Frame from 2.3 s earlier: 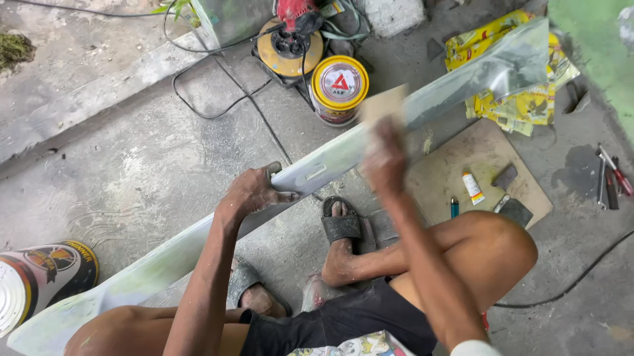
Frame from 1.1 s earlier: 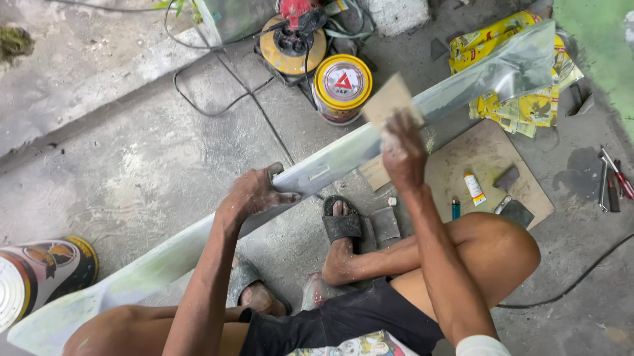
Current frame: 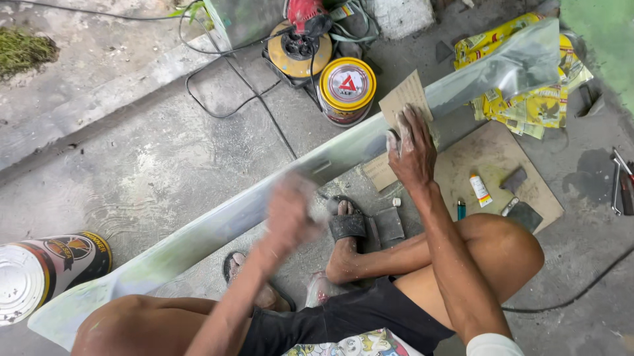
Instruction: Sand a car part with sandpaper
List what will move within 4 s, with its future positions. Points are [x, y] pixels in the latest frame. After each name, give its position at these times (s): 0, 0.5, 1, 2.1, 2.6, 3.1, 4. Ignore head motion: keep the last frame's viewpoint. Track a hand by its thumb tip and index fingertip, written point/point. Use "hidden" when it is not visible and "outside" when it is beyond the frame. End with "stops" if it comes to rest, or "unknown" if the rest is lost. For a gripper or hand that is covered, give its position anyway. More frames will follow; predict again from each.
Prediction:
beige sandpaper sheet: [405, 102] [402, 106] [399, 104] [383, 119] [337, 146] [386, 119] [336, 162]
right hand: [388, 129]/[398, 114] [394, 132]/[400, 110] [399, 127]/[396, 99] [379, 138]/[367, 123] [342, 162]/[325, 152] [385, 137]/[374, 121] [335, 177]/[319, 166]

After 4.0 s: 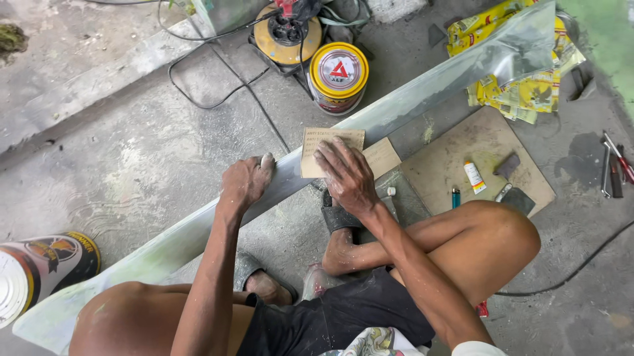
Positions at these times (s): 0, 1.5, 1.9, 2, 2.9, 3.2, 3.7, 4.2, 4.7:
beige sandpaper sheet: [332, 151] [324, 161] [328, 156] [366, 129] [398, 103] [320, 146] [319, 147] [346, 126] [350, 118]
right hand: [331, 167]/[315, 156] [306, 177]/[297, 171] [317, 170]/[307, 163] [360, 144]/[347, 136] [387, 114]/[381, 107] [308, 169]/[296, 162] [312, 169]/[298, 166] [344, 148]/[328, 142] [349, 135]/[338, 132]

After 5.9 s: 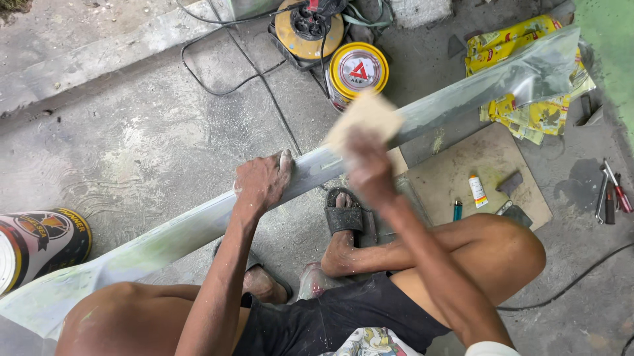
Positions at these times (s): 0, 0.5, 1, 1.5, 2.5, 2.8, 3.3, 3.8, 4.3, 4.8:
long grey-green car spoiler: [327, 162] [328, 162] [328, 165] [327, 161] [322, 166] [329, 163] [327, 163] [328, 162] [327, 163] [360, 147]
beige sandpaper sheet: [364, 124] [369, 136] [335, 153] [375, 125] [364, 137] [407, 117] [382, 120] [321, 139] [310, 139] [510, 141]
left hand: [290, 156]/[283, 176] [290, 159]/[279, 177] [290, 156]/[278, 177] [288, 157]/[281, 175] [287, 158]/[283, 168] [286, 156]/[283, 167] [287, 159]/[282, 170] [288, 156]/[281, 169] [280, 160]/[273, 172] [343, 152]/[337, 125]
right hand: [357, 154]/[344, 145] [363, 164]/[352, 149] [327, 176]/[320, 168] [376, 149]/[370, 142] [349, 167]/[344, 153] [398, 142]/[394, 128] [380, 150]/[372, 138] [344, 166]/[332, 158] [334, 161]/[322, 154] [497, 165]/[501, 154]

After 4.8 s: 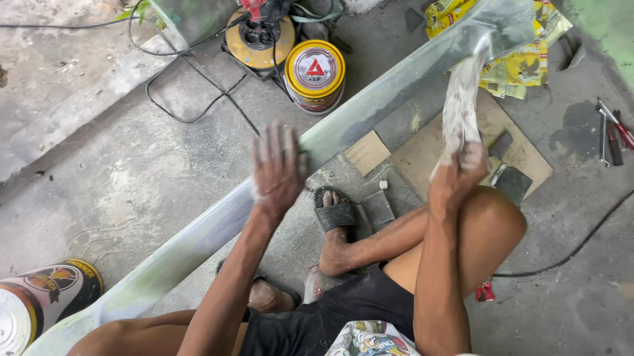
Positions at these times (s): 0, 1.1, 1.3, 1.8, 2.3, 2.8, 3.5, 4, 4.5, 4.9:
long grey-green car spoiler: [319, 144] [264, 149] [251, 171] [247, 214] [274, 188] [273, 187] [244, 202] [231, 219] [267, 193] [261, 200]
beige sandpaper sheet: [463, 107] [333, 115] [239, 144] [268, 167] [238, 186] [222, 193] [221, 194] [126, 280] [192, 222] [117, 286]
left hand: [303, 153]/[291, 129] [196, 217]/[168, 204] [198, 242]/[171, 236] [179, 271]/[157, 263] [110, 285]/[127, 288] [103, 282]/[121, 293] [67, 311]/[93, 296] outside/[20, 328] [57, 311]/[71, 313] [28, 332]/[40, 323]
right hand: [455, 133]/[457, 121] [343, 139]/[336, 123] [260, 164]/[248, 152] [276, 194]/[255, 182] [250, 209]/[229, 206] [232, 215]/[217, 216] [230, 217]/[215, 214] [113, 310]/[109, 308] [200, 239]/[189, 238] [114, 306]/[118, 302]

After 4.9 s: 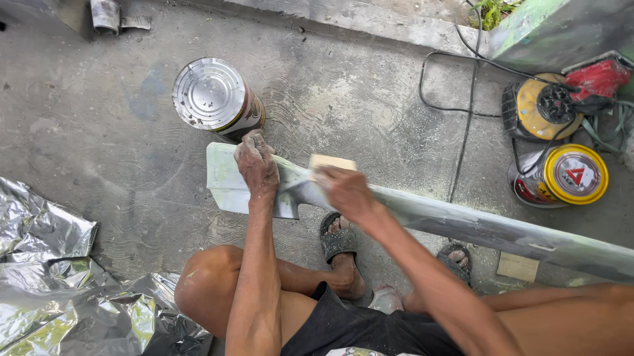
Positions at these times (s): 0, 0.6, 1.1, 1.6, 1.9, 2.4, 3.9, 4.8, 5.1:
long grey-green car spoiler: [525, 240] [510, 238] [494, 235] [491, 230] [492, 232] [488, 234] [511, 235] [519, 237] [529, 243]
beige sandpaper sheet: [332, 170] [334, 170] [331, 167] [323, 162] [295, 155] [305, 158] [373, 177] [439, 189] [356, 173]
left hand: [258, 135]/[262, 137] [255, 134]/[258, 131] [252, 137]/[250, 131] [239, 135]/[241, 127] [236, 135]/[236, 128] [235, 135]/[237, 129] [235, 131]/[240, 134] [241, 127]/[244, 133] [258, 132]/[259, 147]
right hand: [320, 181]/[316, 178] [326, 188]/[318, 182] [328, 193]/[318, 183] [312, 187]/[305, 177] [290, 181]/[282, 172] [304, 183]/[297, 174] [374, 204]/[362, 196] [428, 213]/[418, 205] [351, 196]/[338, 188]

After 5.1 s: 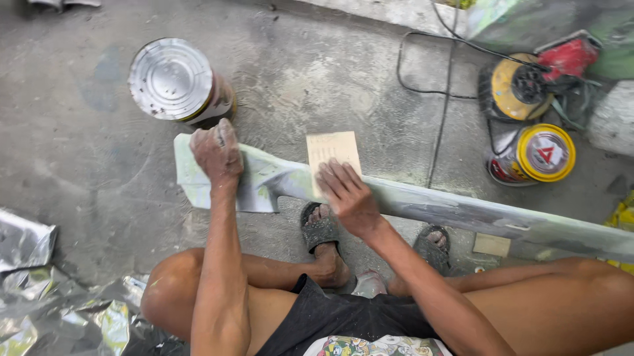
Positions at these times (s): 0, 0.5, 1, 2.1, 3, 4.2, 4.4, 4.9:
long grey-green car spoiler: [506, 223] [506, 222] [517, 227] [510, 220] [519, 221] [523, 224] [517, 223] [505, 220]
beige sandpaper sheet: [334, 161] [409, 167] [461, 186] [420, 190] [374, 187] [467, 195] [360, 180] [497, 202]
left hand: [226, 121]/[229, 137] [337, 166]/[334, 149] [298, 150]/[272, 168] [306, 151]/[290, 171] [315, 157]/[296, 175] [331, 160]/[316, 179] [325, 165]/[313, 179] [329, 156]/[315, 175]
right hand: [330, 185]/[316, 178] [398, 196]/[392, 182] [456, 216]/[447, 197] [394, 206]/[381, 197] [374, 200]/[361, 189] [470, 218]/[456, 199] [374, 185]/[361, 178] [501, 219]/[493, 205]

